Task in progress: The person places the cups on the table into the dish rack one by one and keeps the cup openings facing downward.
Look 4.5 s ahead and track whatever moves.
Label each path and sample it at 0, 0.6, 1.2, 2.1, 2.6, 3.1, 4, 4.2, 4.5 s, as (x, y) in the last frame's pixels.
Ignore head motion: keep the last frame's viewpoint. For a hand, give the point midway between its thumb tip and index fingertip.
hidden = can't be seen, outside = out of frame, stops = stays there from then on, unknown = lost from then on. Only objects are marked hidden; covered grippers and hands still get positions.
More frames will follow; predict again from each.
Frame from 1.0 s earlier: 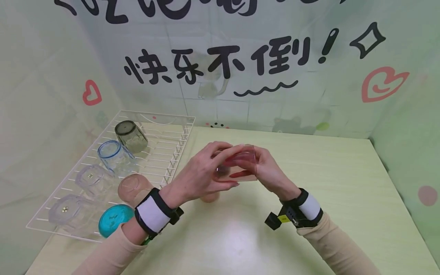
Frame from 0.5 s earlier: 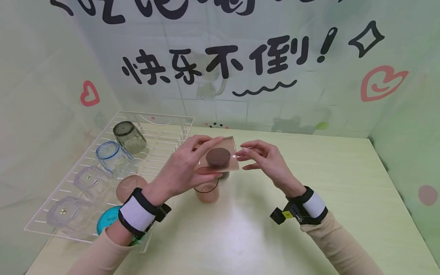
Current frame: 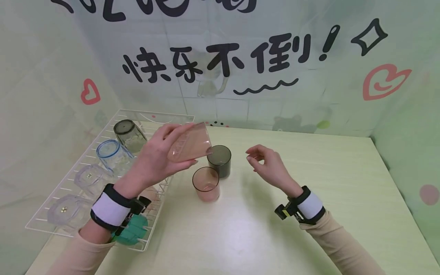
translucent pink cup: (189, 144) (157, 136) (147, 143) (152, 153) (155, 162) (155, 167) stops
left hand: (192, 144) (158, 137) (147, 146) (150, 149) (154, 156) (155, 163) (157, 166) unknown
right hand: (243, 156) (251, 160) (253, 164) (252, 165) (251, 167) stops

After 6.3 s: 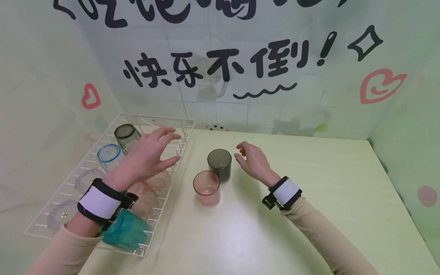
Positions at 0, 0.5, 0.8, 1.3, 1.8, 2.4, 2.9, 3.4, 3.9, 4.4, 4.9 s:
smoky gray round cup: (220, 165) (220, 165) (220, 165) (218, 166) (220, 167) (223, 166) (227, 164) (234, 154) (231, 154) (231, 158) (228, 164)
left hand: (178, 148) (188, 157) (190, 160) (191, 162) (192, 163) (191, 163) (192, 163) (197, 162) (203, 159) (213, 162) (223, 166)
right hand: (233, 151) (224, 146) (221, 149) (218, 155) (222, 158) (227, 156) (230, 151) (238, 142) (237, 146) (230, 151) (224, 157)

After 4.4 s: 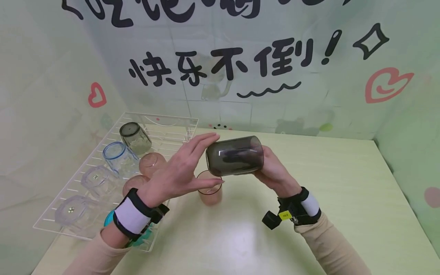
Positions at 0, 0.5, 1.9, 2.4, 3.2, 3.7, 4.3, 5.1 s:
smoky gray round cup: (234, 156) (232, 161) (197, 147) (180, 138) (162, 130) (164, 136) (166, 145) (170, 149)
left hand: (216, 160) (226, 164) (195, 150) (178, 141) (160, 132) (163, 134) (165, 142) (170, 149)
right hand: (234, 149) (227, 155) (236, 162) (241, 163) (248, 162) (250, 163) (250, 165) (252, 168)

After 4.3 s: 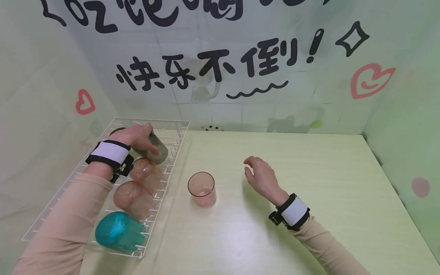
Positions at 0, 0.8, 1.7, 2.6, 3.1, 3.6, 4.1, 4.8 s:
smoky gray round cup: (155, 149) (162, 152) (161, 153) (140, 149) stops
left hand: (156, 146) (161, 153) (161, 150) (159, 140) (162, 136) (168, 143) (175, 152) (184, 156)
right hand: (241, 165) (243, 167) (242, 168) (237, 168) (232, 168) (222, 168) (211, 167) (203, 172)

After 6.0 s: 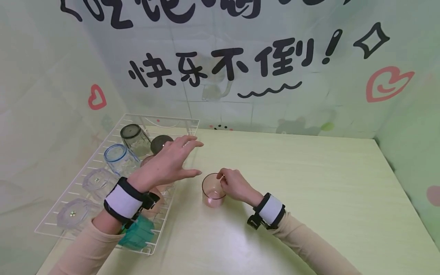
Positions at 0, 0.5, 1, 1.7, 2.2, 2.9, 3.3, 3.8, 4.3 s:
translucent pink cup: (214, 190) (218, 190) (221, 187) (228, 168) (225, 166) (224, 165) (224, 165) (224, 166) (214, 156)
left hand: (198, 158) (199, 159) (200, 160) (203, 161) (207, 163) (218, 165) (222, 165) (221, 166) (212, 157)
right hand: (218, 179) (222, 179) (226, 176) (235, 162) (229, 161) (224, 160) (222, 160) (221, 160) (226, 158)

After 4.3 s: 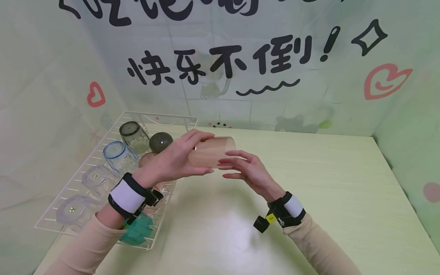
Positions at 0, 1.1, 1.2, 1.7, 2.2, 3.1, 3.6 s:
translucent pink cup: (212, 153) (177, 117) (175, 116) (173, 124) (176, 128) stops
left hand: (210, 154) (176, 117) (174, 116) (171, 122) (174, 126) stops
right hand: (224, 155) (240, 164) (240, 164) (241, 166) stops

